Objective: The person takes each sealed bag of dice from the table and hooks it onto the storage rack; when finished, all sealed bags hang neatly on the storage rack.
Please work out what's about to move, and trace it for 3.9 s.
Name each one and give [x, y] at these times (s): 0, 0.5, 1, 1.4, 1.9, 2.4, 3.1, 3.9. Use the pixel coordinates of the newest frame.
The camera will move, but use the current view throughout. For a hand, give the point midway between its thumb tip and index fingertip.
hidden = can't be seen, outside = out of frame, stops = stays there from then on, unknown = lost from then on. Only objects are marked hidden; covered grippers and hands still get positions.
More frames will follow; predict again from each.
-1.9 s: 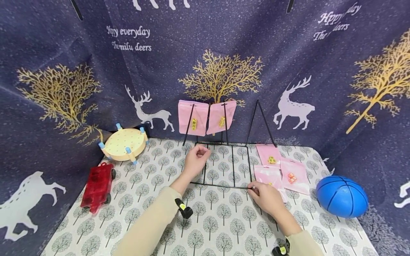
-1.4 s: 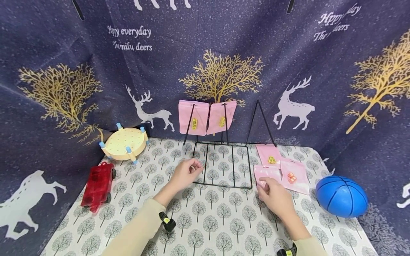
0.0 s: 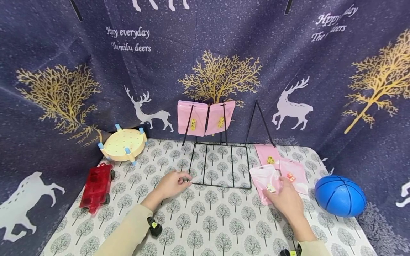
pink sealed bag of yellow dice: [266, 183] [268, 184] [269, 185] [268, 184] [268, 177] [264, 172] [251, 169] [236, 162]
right hand: [272, 184] [275, 185] [273, 187] [274, 186] [278, 180] [268, 177] [256, 178] [244, 173]

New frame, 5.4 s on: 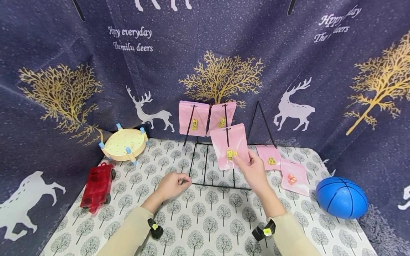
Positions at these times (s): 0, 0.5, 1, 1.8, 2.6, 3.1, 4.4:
pink sealed bag of yellow dice: [230, 146] [226, 138] [224, 128] [223, 124] stops
right hand: [235, 154] [229, 145] [225, 136] [224, 133] [230, 144] [242, 154] [278, 162]

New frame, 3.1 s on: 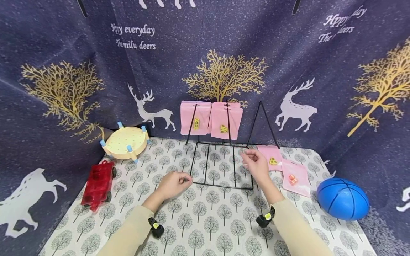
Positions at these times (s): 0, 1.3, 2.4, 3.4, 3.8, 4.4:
right hand: [243, 154] [279, 163] [290, 170] [294, 172] stops

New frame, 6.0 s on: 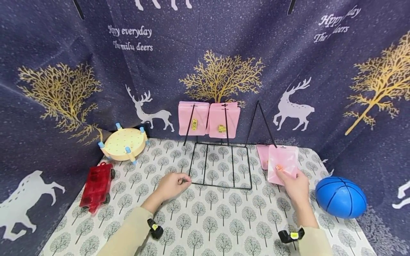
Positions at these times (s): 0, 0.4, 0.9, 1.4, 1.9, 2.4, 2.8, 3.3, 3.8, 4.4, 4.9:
pink sealed bag of orange dice: [283, 165] [278, 162] [275, 164] [276, 164] [274, 161] [270, 157] [267, 150] [263, 141] [260, 130] [257, 124] [257, 121]
right hand: [280, 170] [275, 169] [274, 171] [274, 172] [273, 168] [269, 165] [266, 158] [263, 148] [260, 137] [256, 129] [255, 128]

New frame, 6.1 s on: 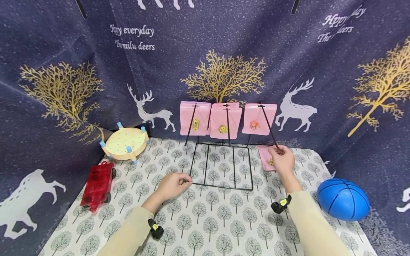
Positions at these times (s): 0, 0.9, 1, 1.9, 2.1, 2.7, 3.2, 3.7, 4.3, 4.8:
pink sealed bag of yellow dice: [267, 158] [270, 157] [270, 157] [272, 157] [272, 157] [273, 157] [274, 157] [273, 158] [271, 162] [277, 168]
right hand: [271, 148] [277, 159] [277, 160] [278, 162] [279, 162] [282, 163] [284, 163] [283, 163] [281, 167] [287, 173]

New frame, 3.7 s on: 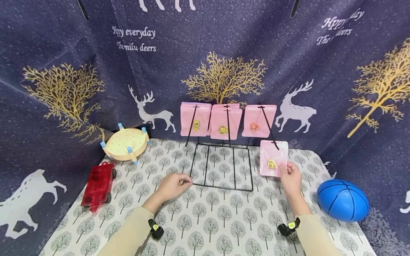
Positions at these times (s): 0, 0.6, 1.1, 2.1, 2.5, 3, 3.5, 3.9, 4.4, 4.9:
pink sealed bag of yellow dice: [274, 159] [271, 162] [276, 167] [277, 168] [277, 166] [275, 164] [274, 162] [271, 156] [267, 148] [263, 137]
right hand: [283, 164] [281, 168] [287, 174] [288, 175] [287, 172] [284, 171] [283, 169] [281, 163] [276, 155] [272, 143]

